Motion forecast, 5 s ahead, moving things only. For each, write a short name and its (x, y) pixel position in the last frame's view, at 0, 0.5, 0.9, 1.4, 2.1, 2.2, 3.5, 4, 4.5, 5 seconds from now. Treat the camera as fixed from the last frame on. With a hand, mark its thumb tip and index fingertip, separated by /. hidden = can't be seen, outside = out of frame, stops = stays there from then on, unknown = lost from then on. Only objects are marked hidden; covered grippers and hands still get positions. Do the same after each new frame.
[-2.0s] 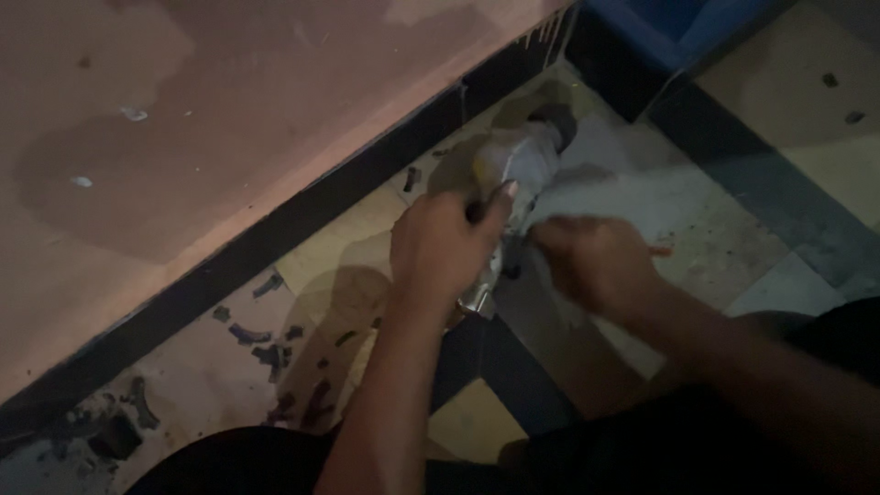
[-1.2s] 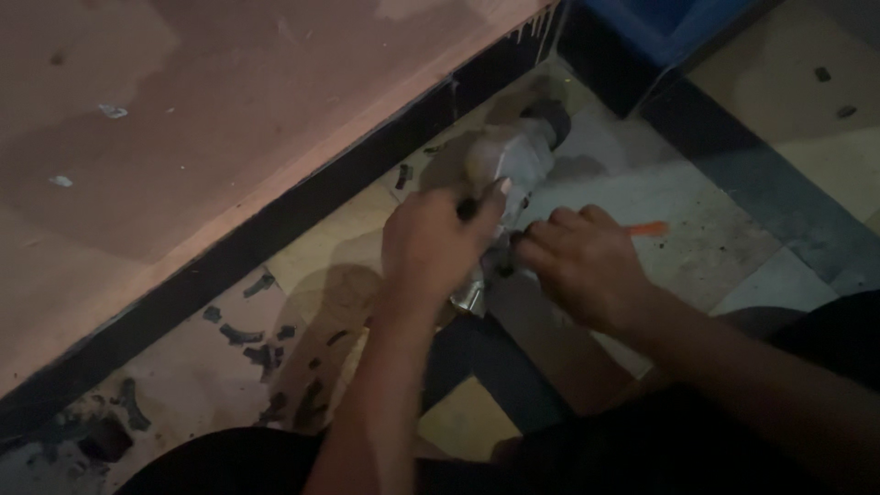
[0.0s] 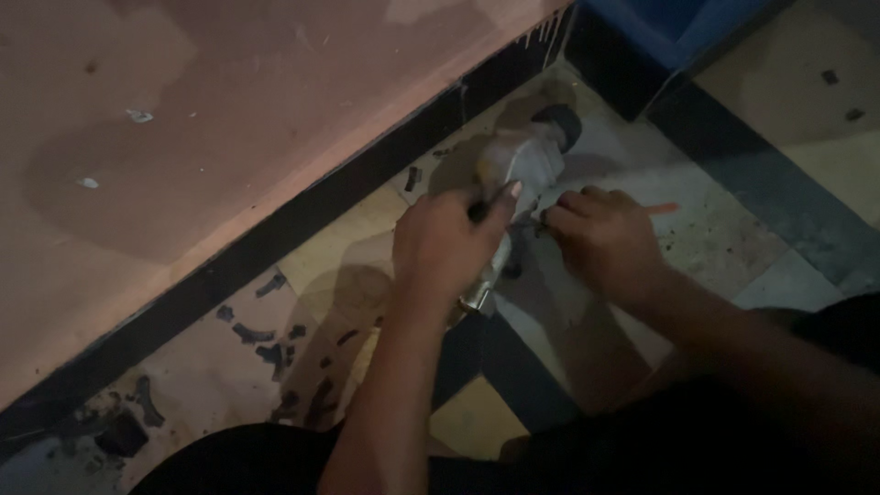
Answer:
knife with orange handle: (598, 217) (590, 230) (602, 224) (568, 287) (578, 256) (563, 295) (569, 285) (584, 229) (569, 271) (571, 270)
left hand: (515, 200)/(482, 237) (518, 198)/(484, 211) (518, 198)/(487, 225) (509, 192)/(479, 236) (495, 185)/(468, 239) (500, 181)/(471, 218) (512, 180)/(475, 198) (522, 213)/(465, 249) (515, 202)/(466, 240) (515, 205)/(472, 250)
right hand: (557, 255)/(542, 244) (554, 252)/(550, 245) (571, 236)/(565, 224) (541, 263)/(533, 270) (549, 271)/(541, 263) (544, 281)/(535, 271) (538, 258)/(527, 256) (556, 222)/(555, 219) (530, 260)/(532, 266) (524, 265)/(526, 265)

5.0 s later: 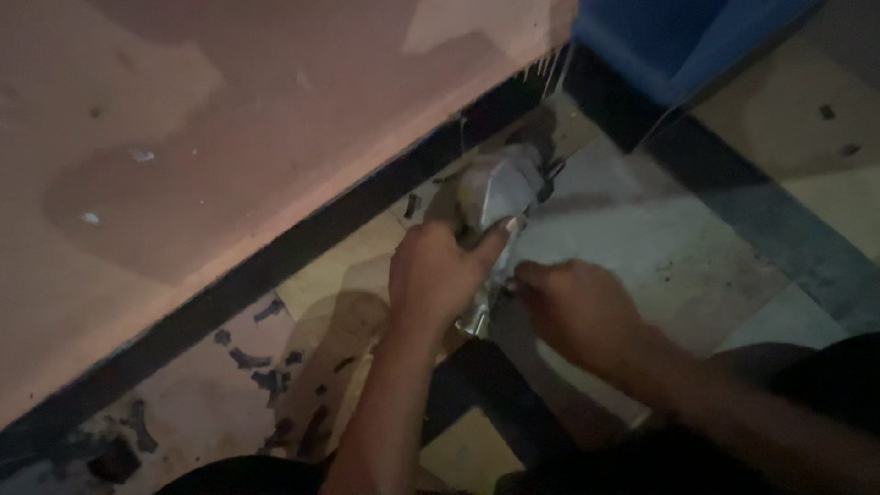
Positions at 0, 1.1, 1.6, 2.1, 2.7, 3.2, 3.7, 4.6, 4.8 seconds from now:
knife with orange handle: (567, 300) (576, 293) (571, 268) (559, 296) (583, 290) (608, 273) (573, 308) (581, 300) (577, 311)
left hand: (511, 237)/(470, 280) (524, 250)/(471, 266) (505, 219)/(478, 276) (507, 218)/(471, 259) (510, 225)/(467, 258) (510, 226)/(465, 275) (504, 213)/(465, 265) (501, 219)/(467, 276) (503, 215)/(465, 269)
right hand: (521, 295)/(523, 294) (517, 297)/(513, 297) (524, 282)/(522, 276) (507, 299)/(506, 304) (525, 302)/(528, 303) (545, 296)/(532, 282) (528, 311)/(523, 300) stops

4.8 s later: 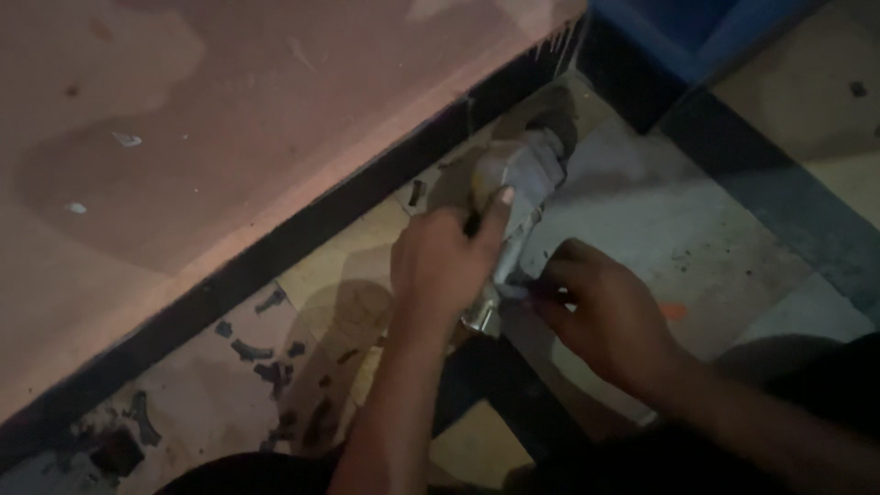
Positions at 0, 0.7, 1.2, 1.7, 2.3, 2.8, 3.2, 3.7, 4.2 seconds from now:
metal brake master cylinder with plastic reservoir: (509, 220) (505, 224) (504, 220) (517, 203) (507, 224) (497, 213) (513, 224) (521, 226) (513, 215)
knife with orange handle: (591, 301) (562, 276) (555, 270) (568, 257) (559, 280) (552, 264) (570, 268) (618, 261) (605, 258)
left hand: (516, 198)/(473, 254) (513, 206)/(468, 258) (513, 196)/(481, 229) (520, 196)/(491, 252) (522, 195)/(483, 235) (509, 188)/(479, 252) (518, 201)/(478, 259) (503, 186)/(467, 233) (507, 191)/(483, 249)
right hand: (538, 301)/(537, 290) (563, 254)/(561, 233) (525, 305)/(519, 282) (522, 302)/(517, 279) (516, 302)/(512, 281) (522, 296)/(518, 276) (590, 281)/(588, 262) (603, 298)/(582, 263) (601, 273)/(613, 265)

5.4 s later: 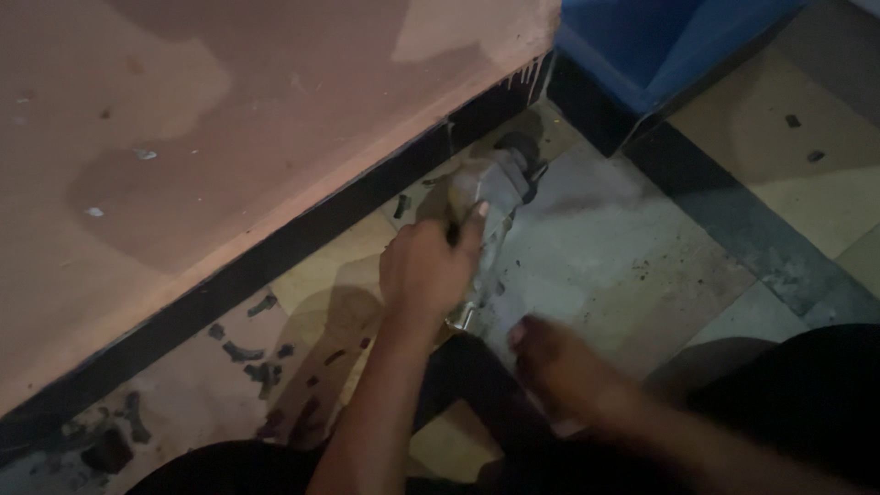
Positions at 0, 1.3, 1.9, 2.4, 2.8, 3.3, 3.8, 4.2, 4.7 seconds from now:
knife with orange handle: (533, 344) (540, 323) (541, 328) (540, 318) (550, 309) (547, 320) (549, 314) (547, 327) (553, 330)
left hand: (484, 211)/(453, 258) (484, 210)/(456, 260) (491, 212)/(455, 260) (484, 216)/(459, 270) (486, 213)/(464, 273) (491, 218)/(465, 263) (495, 217)/(467, 266) (493, 214)/(469, 265) (493, 208)/(468, 255)
right hand: (505, 330)/(509, 337) (562, 355)/(506, 297) (569, 358)/(507, 305) (556, 347)/(503, 297) (547, 322)/(541, 301) (514, 310)/(518, 319) (527, 322)/(509, 306) (526, 325)/(526, 325) (530, 331)/(524, 330)

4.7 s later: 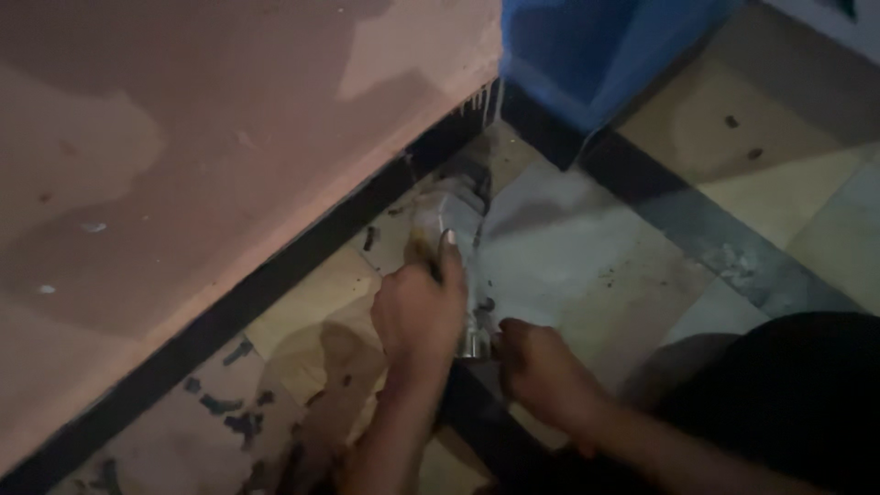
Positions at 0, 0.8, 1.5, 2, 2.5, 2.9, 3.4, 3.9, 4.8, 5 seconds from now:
knife with orange handle: (523, 357) (513, 364) (508, 364) (508, 386) (543, 303) (534, 319) (543, 336) (532, 343) (522, 349) (521, 349)
left hand: (453, 243)/(433, 289) (452, 248)/(434, 296) (455, 248)/(435, 295) (455, 248)/(432, 290) (455, 252)/(432, 307) (433, 244)/(433, 303) (444, 240)/(433, 299) (453, 242)/(435, 304) (451, 241)/(427, 292) (454, 238)/(431, 290)
right hand: (500, 360)/(494, 359) (497, 359)/(490, 359) (494, 363)/(485, 355) (488, 371)/(479, 371) (523, 296)/(520, 297) (507, 319)/(502, 316) (496, 356)/(485, 339) (488, 341)/(487, 330) (490, 352)/(477, 334) (493, 353)/(481, 339)

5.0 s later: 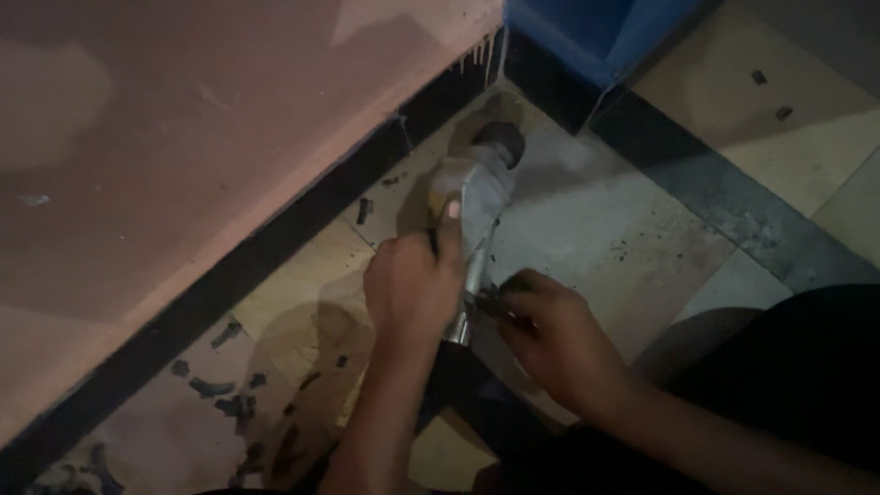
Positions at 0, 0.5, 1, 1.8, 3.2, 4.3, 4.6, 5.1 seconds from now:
left hand: (457, 203)/(434, 260) (456, 209)/(433, 259) (452, 212)/(436, 273) (454, 213)/(429, 265) (432, 218)/(439, 277) (434, 220)/(434, 271) (437, 218)/(439, 270) (431, 225)/(437, 281)
right hand: (502, 326)/(489, 312) (493, 321)/(480, 307) (496, 325)/(486, 312) (495, 323)/(478, 303) (490, 320)/(487, 312) (486, 322)/(479, 314) stops

